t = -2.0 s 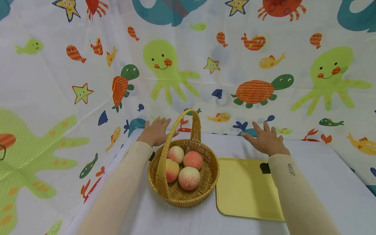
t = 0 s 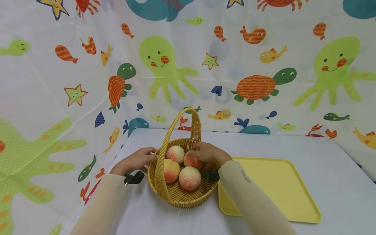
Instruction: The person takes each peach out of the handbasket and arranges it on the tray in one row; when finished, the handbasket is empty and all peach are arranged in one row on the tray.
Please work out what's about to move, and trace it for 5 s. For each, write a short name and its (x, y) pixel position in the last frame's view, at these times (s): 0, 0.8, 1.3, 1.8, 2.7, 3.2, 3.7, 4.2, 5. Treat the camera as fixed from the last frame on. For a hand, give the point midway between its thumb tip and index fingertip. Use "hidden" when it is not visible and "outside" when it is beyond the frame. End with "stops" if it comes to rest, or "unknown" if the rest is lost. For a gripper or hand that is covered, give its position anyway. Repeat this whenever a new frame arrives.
pink-red peach: (192, 161) (192, 160) (193, 155) (205, 148) (231, 157) (230, 166) (229, 172) stops
right hand: (185, 156) (185, 158) (187, 152) (199, 144) (225, 153) (223, 165) (222, 171) (223, 173) (222, 175)

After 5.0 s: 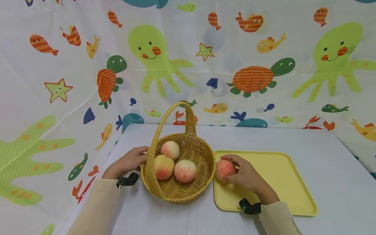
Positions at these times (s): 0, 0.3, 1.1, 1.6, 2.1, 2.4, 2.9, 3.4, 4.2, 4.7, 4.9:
pink speckled peach: (185, 171) (185, 171) (185, 171) (185, 171) (185, 171) (185, 171) (185, 171) (185, 171) (183, 171) (184, 167) (189, 160)
right hand: (218, 170) (218, 170) (218, 170) (217, 169) (218, 164) (219, 159) (199, 147) (176, 162) (176, 172) (177, 167) (182, 160)

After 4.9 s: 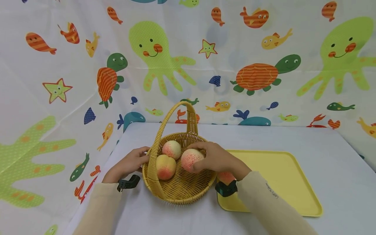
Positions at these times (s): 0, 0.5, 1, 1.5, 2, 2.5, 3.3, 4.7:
pink speckled peach: (192, 161) (220, 152) (243, 160) (250, 165) (249, 169) (251, 170) (254, 169) (249, 171)
right hand: (185, 160) (215, 149) (241, 154) (249, 160) (248, 164) (252, 164) (252, 164) (244, 168)

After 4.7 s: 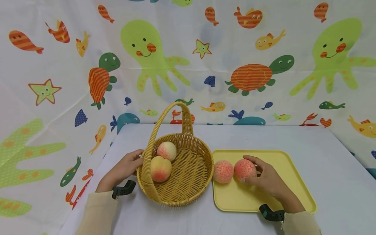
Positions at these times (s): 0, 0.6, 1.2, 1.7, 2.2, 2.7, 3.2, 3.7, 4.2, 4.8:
right hand: (240, 168) (239, 169) (239, 169) (240, 165) (230, 149) (175, 143) (162, 142) (158, 148) (164, 147) (165, 149)

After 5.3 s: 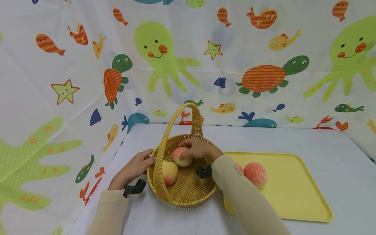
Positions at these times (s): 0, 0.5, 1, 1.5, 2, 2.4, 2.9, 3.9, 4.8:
cream peach with pink blush: (183, 157) (184, 159) (186, 159) (187, 158) (190, 158) (197, 153) (214, 151) (263, 156) (279, 168)
right hand: (175, 153) (177, 156) (179, 157) (180, 158) (184, 159) (190, 152) (208, 149) (258, 152) (275, 164)

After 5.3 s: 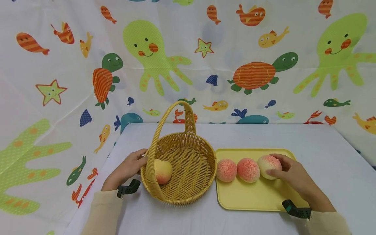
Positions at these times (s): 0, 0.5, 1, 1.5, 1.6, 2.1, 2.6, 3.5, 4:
right hand: (266, 164) (265, 164) (266, 166) (266, 166) (267, 166) (267, 164) (268, 151) (175, 152) (155, 159)

